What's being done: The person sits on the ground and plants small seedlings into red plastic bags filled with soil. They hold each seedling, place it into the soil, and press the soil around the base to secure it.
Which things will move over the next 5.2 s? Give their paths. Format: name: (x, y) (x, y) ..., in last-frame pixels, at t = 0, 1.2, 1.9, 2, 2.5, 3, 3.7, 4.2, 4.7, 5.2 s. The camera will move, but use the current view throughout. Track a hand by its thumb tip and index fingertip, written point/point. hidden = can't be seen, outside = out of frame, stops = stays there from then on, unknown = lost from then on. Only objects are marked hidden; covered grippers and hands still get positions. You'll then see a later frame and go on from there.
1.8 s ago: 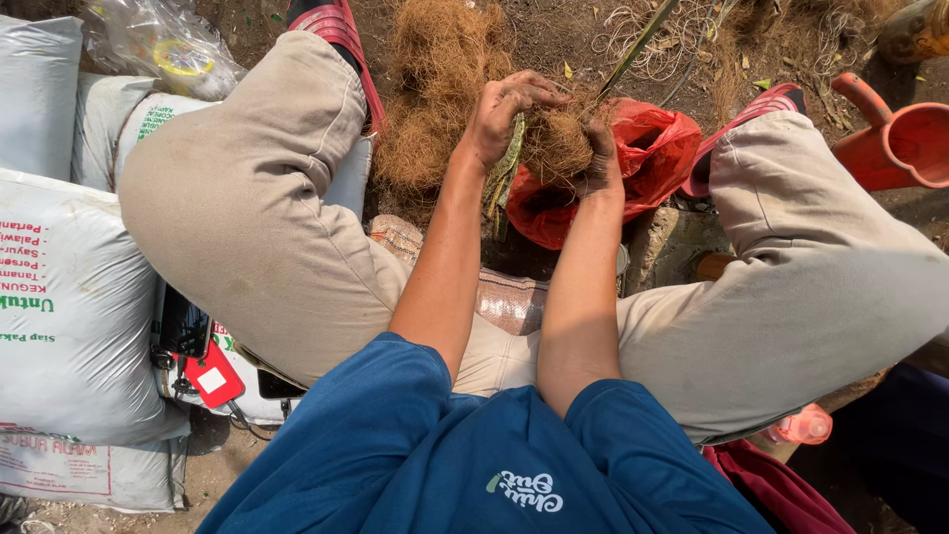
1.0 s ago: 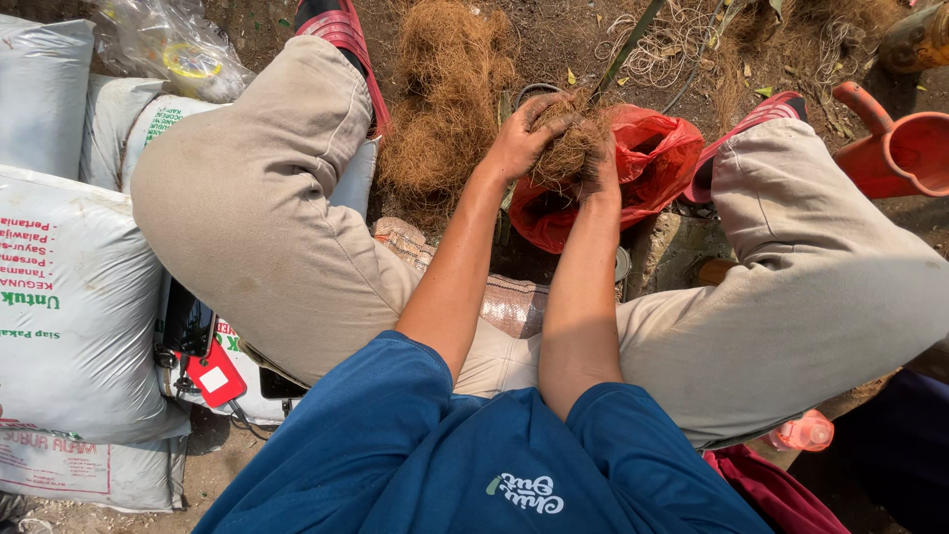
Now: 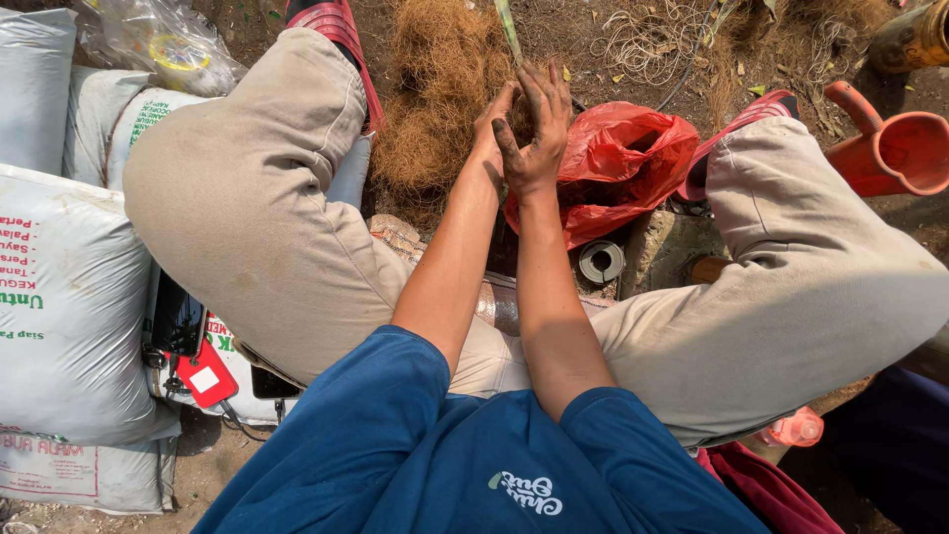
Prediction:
seedling with coconut-fiber root ball: (522, 119) (570, 123) (537, 119) (538, 114) (555, 115) (551, 126) (544, 114) (551, 117) (560, 121) (564, 126)
left hand: (515, 82)/(521, 88) (543, 93)/(538, 92) (523, 88)/(530, 87) (517, 88)/(516, 88) (552, 109)/(535, 89) (540, 87)/(520, 68) (524, 97)/(525, 100) (512, 90)/(516, 83) (538, 105)/(538, 106) (517, 109)/(522, 112)
right hand: (506, 120)/(526, 77) (598, 126)/(581, 102) (560, 116)/(565, 87) (555, 117)/(570, 80) (568, 113)/(584, 95) (585, 115)/(576, 100) (533, 115)/(576, 81) (553, 113)/(559, 109) (557, 114)/(565, 104) (589, 124)/(593, 111)

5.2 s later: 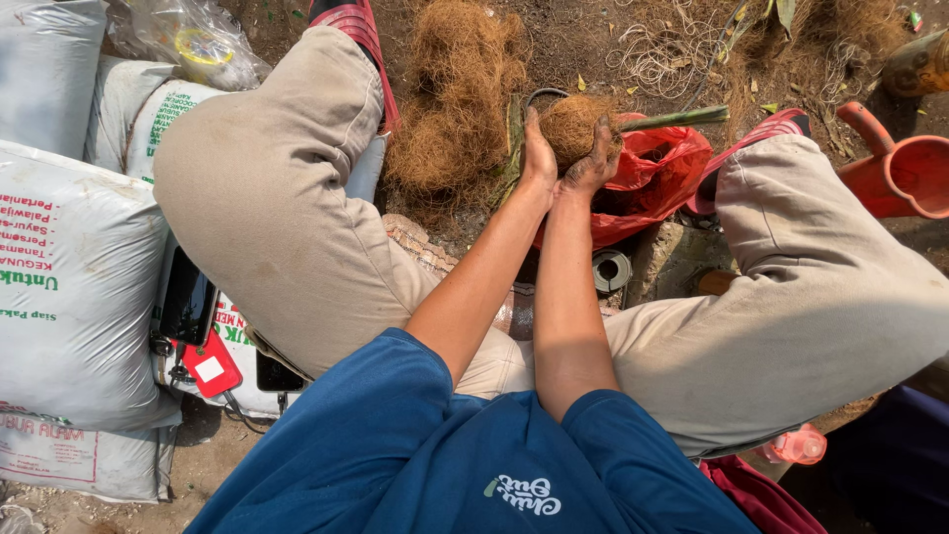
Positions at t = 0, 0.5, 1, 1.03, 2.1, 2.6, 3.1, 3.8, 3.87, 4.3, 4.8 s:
seedling with coconut-fiber root ball: (574, 128) (561, 135) (555, 131) (559, 131) (565, 115) (560, 112) (550, 121) (541, 128) (540, 129) (538, 121) (571, 110)
length of pale twine: (661, 58) (661, 58) (661, 58) (661, 58) (661, 58) (661, 58) (673, 11) (739, 28) (733, 23) (714, 16) (650, 61)
left hand: (529, 109)/(533, 112) (557, 100)/(546, 106) (546, 107)/(548, 110) (547, 107)/(555, 110) (557, 91)/(518, 133) (552, 91)/(528, 130) (539, 100)/(516, 135) (532, 109)/(498, 151) (528, 111)/(498, 152) (520, 98)/(516, 124) (542, 86)/(589, 74)
right hand: (600, 126)/(604, 114) (564, 125)/(573, 108) (589, 123)/(590, 91) (602, 123)/(593, 91) (611, 86)/(612, 82) (602, 77)/(618, 73) (679, 15)/(674, 12) outside outside outside/(800, 27) (659, 64)/(649, 73)

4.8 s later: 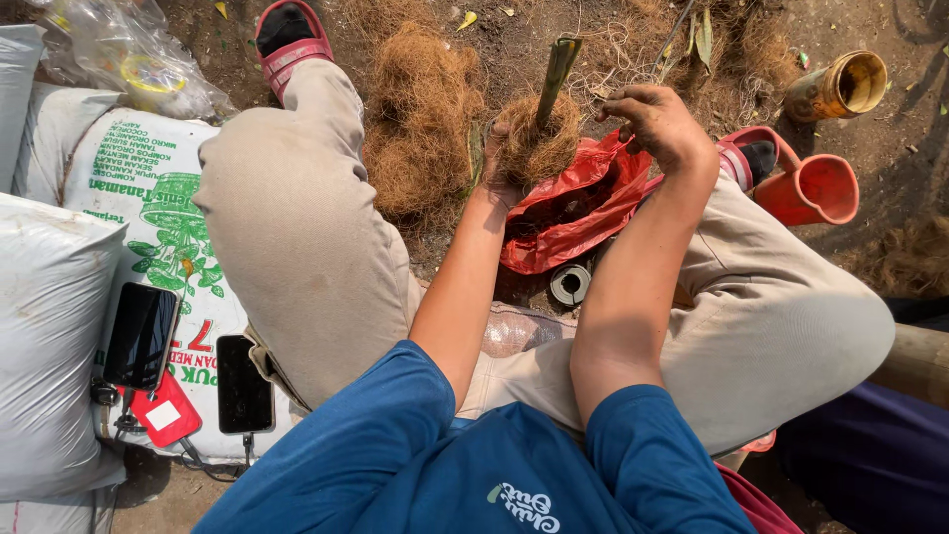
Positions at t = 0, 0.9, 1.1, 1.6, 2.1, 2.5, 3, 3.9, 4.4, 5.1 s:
seedling with coconut-fiber root ball: (535, 141) (471, 140) (469, 141) (485, 142) (496, 126) (502, 135) (515, 136) (523, 146) (511, 134) (510, 133)
length of pale twine: (602, 101) (717, 83) (789, 87) (803, 103) (774, 60) (833, 36) (522, 94) (540, 104) (517, 107) (511, 142)
left hand: (510, 119)/(549, 110) (434, 140)/(469, 126) (432, 143)/(462, 126) (454, 129)/(479, 122) (481, 109)/(440, 139) (490, 113)/(456, 149) (507, 116)/(478, 147) (524, 130)/(510, 141) (507, 121)/(485, 147) (498, 118)/(493, 147)
right hand: (612, 103)/(604, 110) (859, 63)/(828, 95) outside/(909, 112) (939, 74)/(896, 74) (799, 138)/(768, 103) (768, 88)/(762, 68) (536, 119)/(542, 101) (529, 137)/(546, 117) (530, 137)/(535, 136) (526, 169)/(526, 174)

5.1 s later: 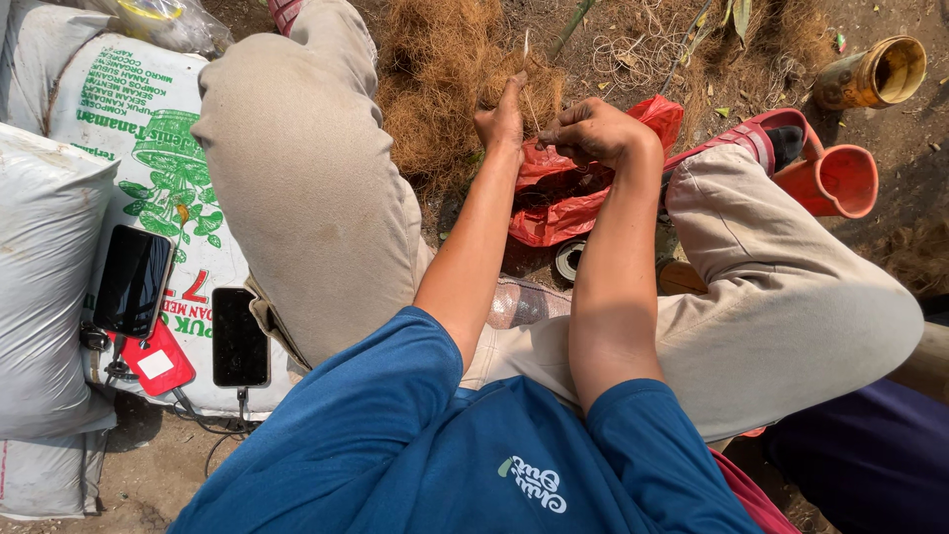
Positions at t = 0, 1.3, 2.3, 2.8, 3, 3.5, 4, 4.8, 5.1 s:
seedling with coconut-fiber root ball: (531, 96) (552, 138) (493, 95) (530, 101) (539, 109) (528, 107) (554, 129) (530, 115) (514, 100)
length of pale twine: (532, 107) (583, 114) (485, 115) (514, 106) (523, 103) (543, 102) (549, 123) (561, 100) (520, 112)
left hand: (520, 79)/(511, 111) (544, 106)/(531, 114) (462, 71)/(473, 98) (495, 63)/(496, 73) (512, 73)/(518, 82) (501, 72)/(484, 94) (523, 81)/(534, 90) (504, 83)/(495, 112) (481, 85)/(476, 114)
right hand: (548, 136)/(547, 143) (620, 74)/(618, 91) (489, 174)/(507, 183) (504, 169)/(514, 177) (518, 147)/(518, 148) (581, 103)/(585, 119) (578, 116)/(572, 122) (595, 87)/(590, 96) (543, 115)/(543, 128)

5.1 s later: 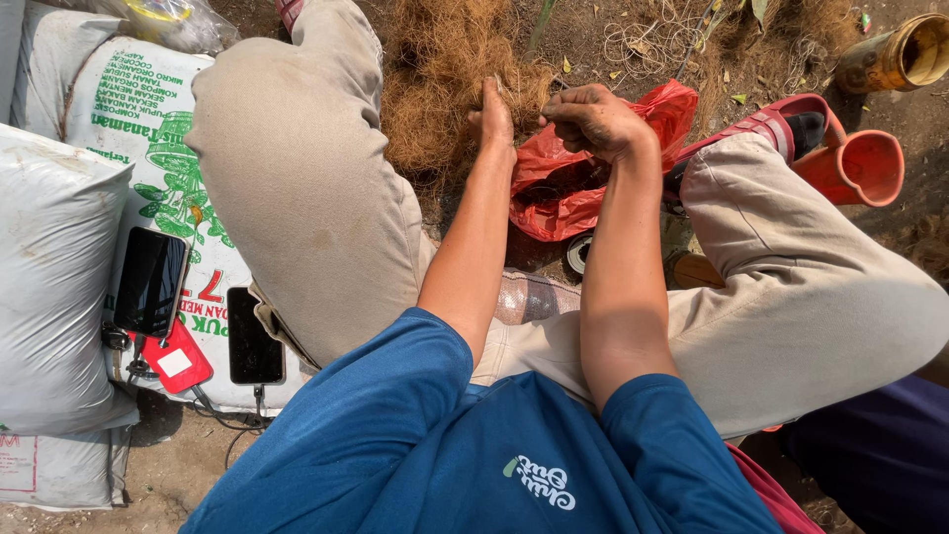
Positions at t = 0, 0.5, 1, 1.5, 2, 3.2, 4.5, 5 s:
seedling with coconut-fiber root ball: (522, 95) (539, 94) (539, 93) (540, 90) (540, 94) (541, 100) (529, 95) (528, 94)
length of pale twine: (526, 107) (539, 100) (543, 96) (534, 108) (543, 106) (550, 111) (539, 100) (539, 101)
left hand: (488, 81)/(483, 111) (507, 86)/(520, 80) (542, 91)/(497, 103) (517, 77)/(502, 113) (503, 75)/(530, 90) (517, 70)/(516, 70) (494, 74)/(533, 79) (497, 71)/(534, 77)
right hand: (550, 109)/(550, 122) (549, 106)/(557, 127) (546, 110)/(545, 125) (524, 139)/(533, 150) (540, 134)/(545, 142) (570, 120)/(563, 131) (579, 95)/(571, 98) (567, 104)/(566, 91)

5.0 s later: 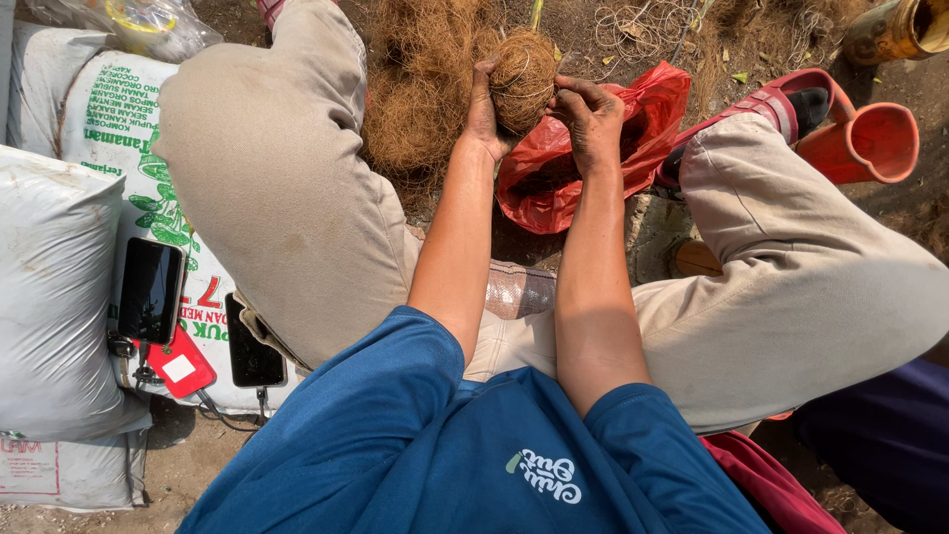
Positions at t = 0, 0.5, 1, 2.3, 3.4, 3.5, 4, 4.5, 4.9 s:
seedling with coconut-fiber root ball: (522, 82) (527, 87) (525, 94) (511, 106) (511, 110) (510, 111) (515, 111) stops
length of pale twine: (534, 89) (537, 90) (534, 97) (521, 110) stops
left hand: (489, 60)/(529, 64) (484, 58)/(531, 74) (492, 63)/(533, 84) (476, 77)/(509, 104) (476, 84)/(505, 115) (474, 83)/(509, 114) (480, 84)/(506, 115) (485, 86)/(515, 116) (488, 88)/(517, 115)
right hand: (562, 91)/(561, 77) (557, 94)/(558, 86) (560, 92)/(560, 88) (538, 123)/(546, 116) (537, 128)/(544, 121) (536, 127)/(543, 120) (546, 112)/(546, 116) (547, 118)/(546, 119) (539, 119)/(541, 126)

